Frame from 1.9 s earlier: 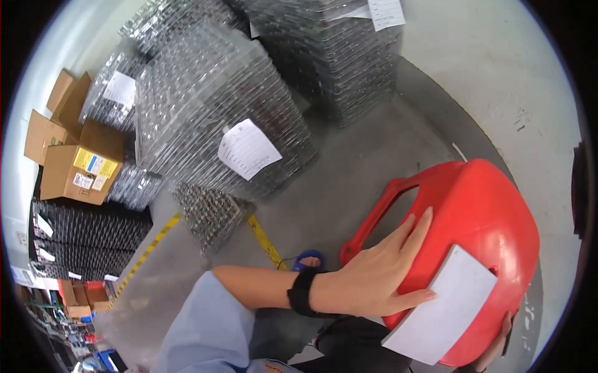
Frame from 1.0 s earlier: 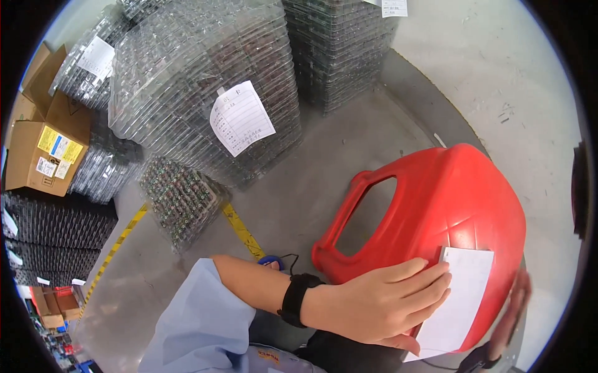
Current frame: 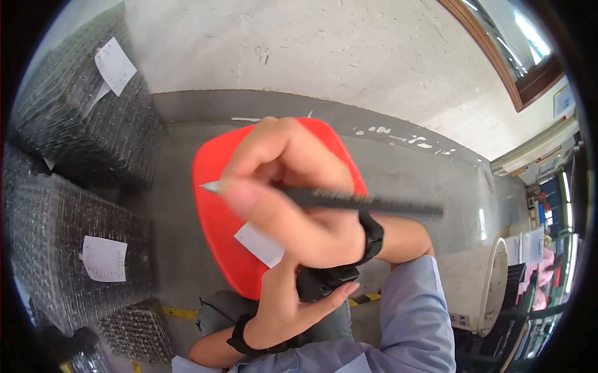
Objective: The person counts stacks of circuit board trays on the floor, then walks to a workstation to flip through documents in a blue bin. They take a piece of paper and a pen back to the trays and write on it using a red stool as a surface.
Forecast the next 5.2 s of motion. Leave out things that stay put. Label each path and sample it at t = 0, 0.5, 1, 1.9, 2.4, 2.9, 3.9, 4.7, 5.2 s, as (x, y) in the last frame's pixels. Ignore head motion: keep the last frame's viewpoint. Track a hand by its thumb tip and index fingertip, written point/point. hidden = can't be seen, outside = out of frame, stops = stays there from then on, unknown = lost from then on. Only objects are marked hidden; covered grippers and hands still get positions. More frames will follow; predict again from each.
black pen: (327, 200) (337, 254) (317, 203) (297, 216) (298, 214) (298, 216) (298, 213) (299, 216) (302, 212)
white paper notepad: (264, 242) (264, 242) (257, 249) (252, 219) stops
left hand: (353, 295)/(326, 257) (348, 286)/(341, 262) (282, 285)/(264, 260) (285, 297)/(260, 268) (282, 297)/(255, 267) stops
right hand: (237, 194)/(243, 187) (341, 217)/(325, 266) (264, 214)/(273, 204) (248, 235)/(266, 230) (247, 232)/(265, 228) (247, 233)/(265, 229) (245, 230)/(263, 228) (245, 231)/(265, 228) (249, 229)/(269, 226)

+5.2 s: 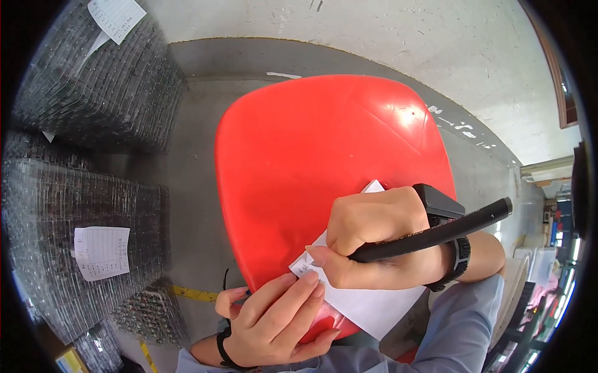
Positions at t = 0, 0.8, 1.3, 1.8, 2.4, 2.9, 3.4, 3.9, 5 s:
black pen: (414, 242) (415, 238) (412, 236) (410, 234) (415, 233) (421, 221) (423, 212) (421, 220) (419, 227)
right hand: (318, 256)/(357, 259) (319, 254)/(356, 257) (317, 256)/(354, 256) (317, 251)/(356, 253) (325, 248)/(361, 252) (346, 230)/(379, 239) (353, 221)/(383, 228) (346, 229)/(377, 236) (332, 237)/(367, 247)

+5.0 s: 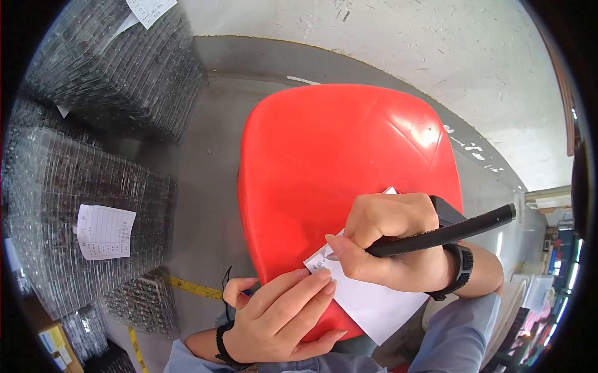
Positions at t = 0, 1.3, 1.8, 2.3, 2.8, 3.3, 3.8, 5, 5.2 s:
black pen: (422, 241) hidden (428, 237) (430, 235) (435, 226) (431, 234) (433, 230) stops

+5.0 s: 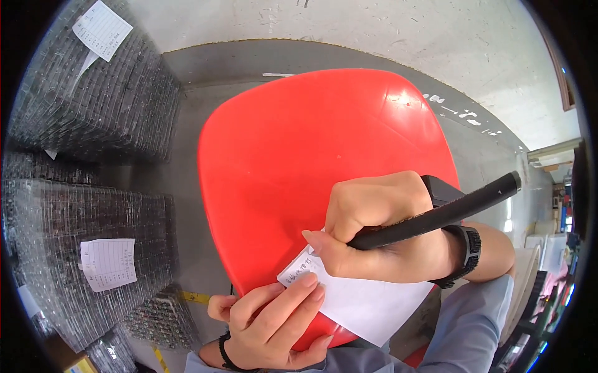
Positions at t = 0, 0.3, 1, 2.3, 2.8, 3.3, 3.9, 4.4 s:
black pen: (420, 224) (420, 224) (421, 224) (427, 208) (423, 214) (424, 216) (424, 218) (427, 213)
right hand: (314, 241)/(359, 245) (315, 241)/(357, 247) (315, 243)/(361, 245) (322, 229)/(368, 239) (321, 230)/(369, 238) unknown

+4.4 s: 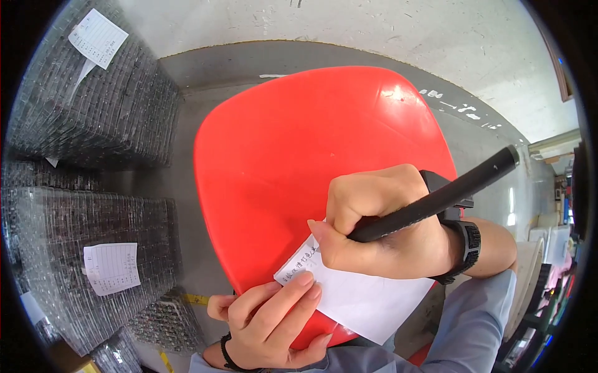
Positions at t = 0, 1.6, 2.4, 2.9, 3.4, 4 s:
black pen: (422, 208) (423, 204) (423, 204) (420, 189) (423, 200) (424, 201)
right hand: (317, 232)/(365, 238) (320, 225)/(366, 231) (319, 224)/(368, 232) (323, 221)/(373, 227) stops

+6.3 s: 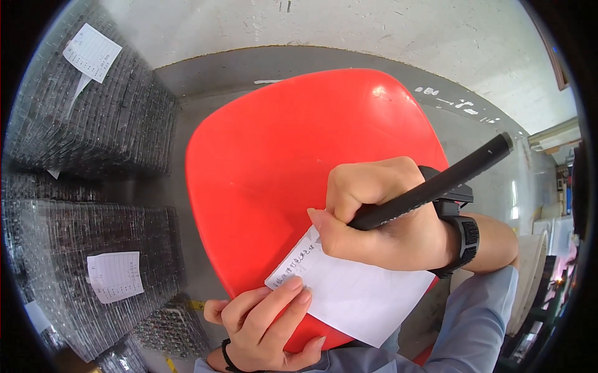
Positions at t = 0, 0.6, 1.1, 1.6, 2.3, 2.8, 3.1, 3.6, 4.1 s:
black pen: (417, 197) (418, 195) (418, 192) (411, 171) (463, 283) (413, 261) (429, 251) (466, 244) (396, 263)
left hand: (322, 335)/(297, 299) (321, 335)/(297, 297) (320, 335)/(296, 299) (323, 335)/(296, 297) (314, 326)/(297, 294) (320, 327)/(306, 294) stops
right hand: (316, 223)/(364, 229) (315, 222)/(364, 228) (317, 221)/(366, 227) (324, 212)/(368, 216) (352, 289)/(401, 266) (320, 260)/(350, 253) (336, 243)/(377, 241) (378, 222)/(427, 219) (310, 277)/(329, 270)

